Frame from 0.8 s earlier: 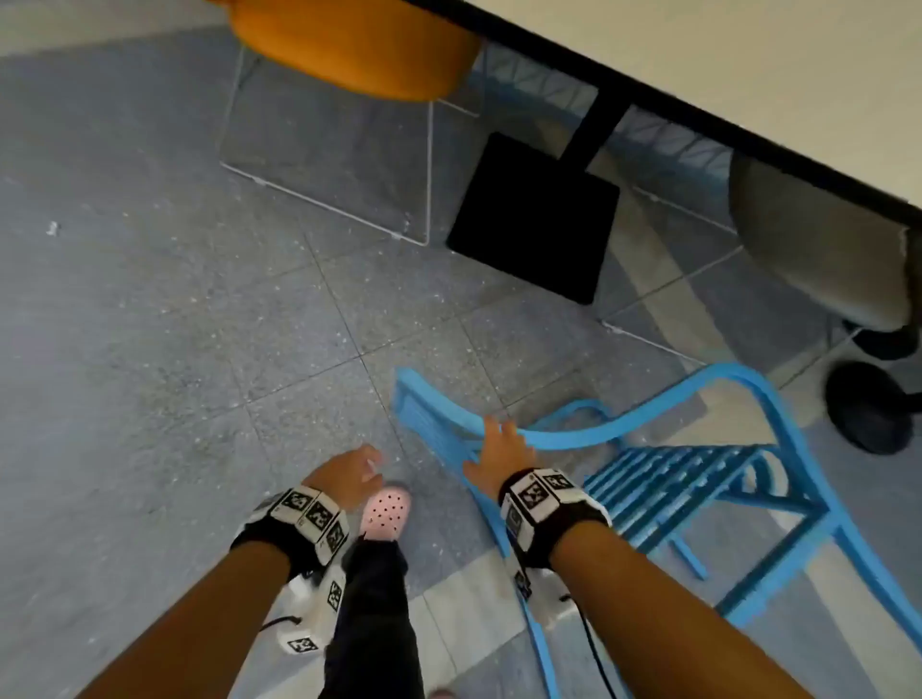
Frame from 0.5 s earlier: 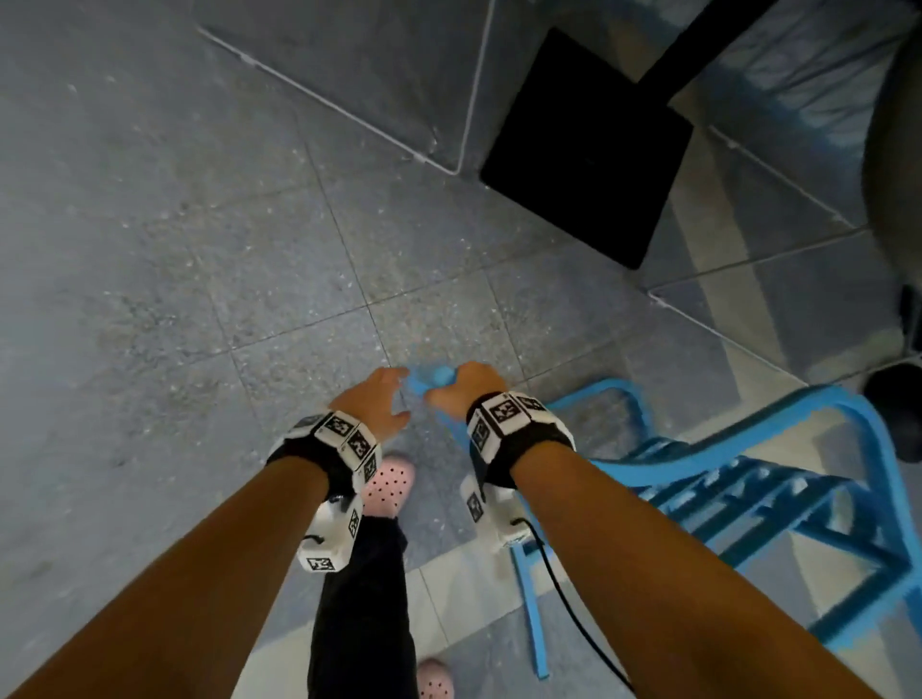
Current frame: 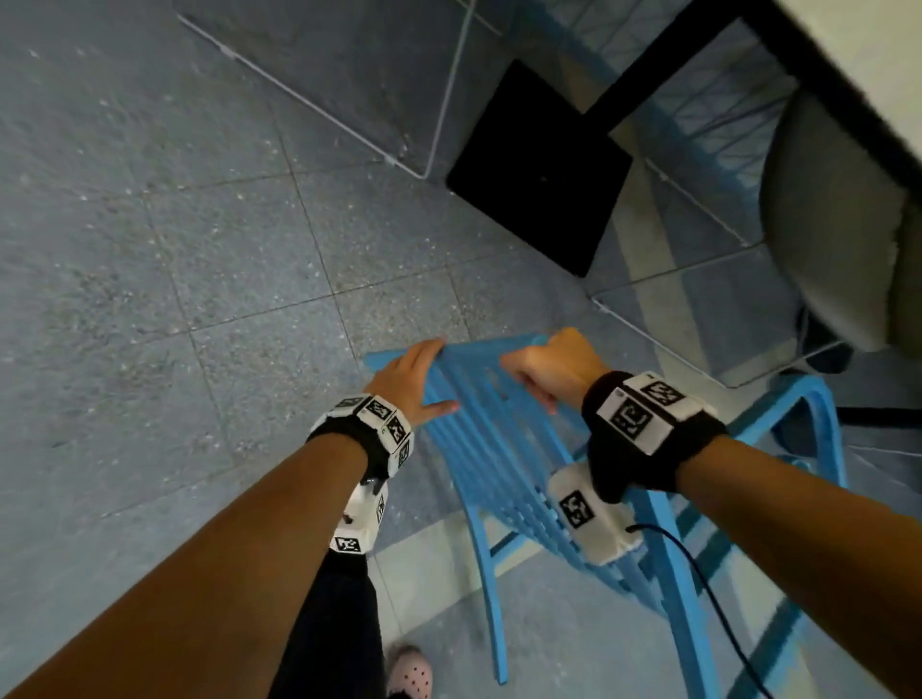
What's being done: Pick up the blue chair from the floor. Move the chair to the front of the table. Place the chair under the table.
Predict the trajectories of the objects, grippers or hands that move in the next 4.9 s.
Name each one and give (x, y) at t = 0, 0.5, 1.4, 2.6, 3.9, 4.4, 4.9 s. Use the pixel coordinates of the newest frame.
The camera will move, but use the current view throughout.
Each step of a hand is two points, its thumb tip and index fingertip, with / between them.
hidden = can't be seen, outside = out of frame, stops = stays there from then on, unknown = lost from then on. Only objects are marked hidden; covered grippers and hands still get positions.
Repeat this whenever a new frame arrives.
blue slatted chair: (583, 504) outside outside outside outside (764, 579) (756, 499)
left hand: (461, 405)/(439, 343) outside outside outside outside (452, 681)/(491, 675) (478, 578)/(504, 581)

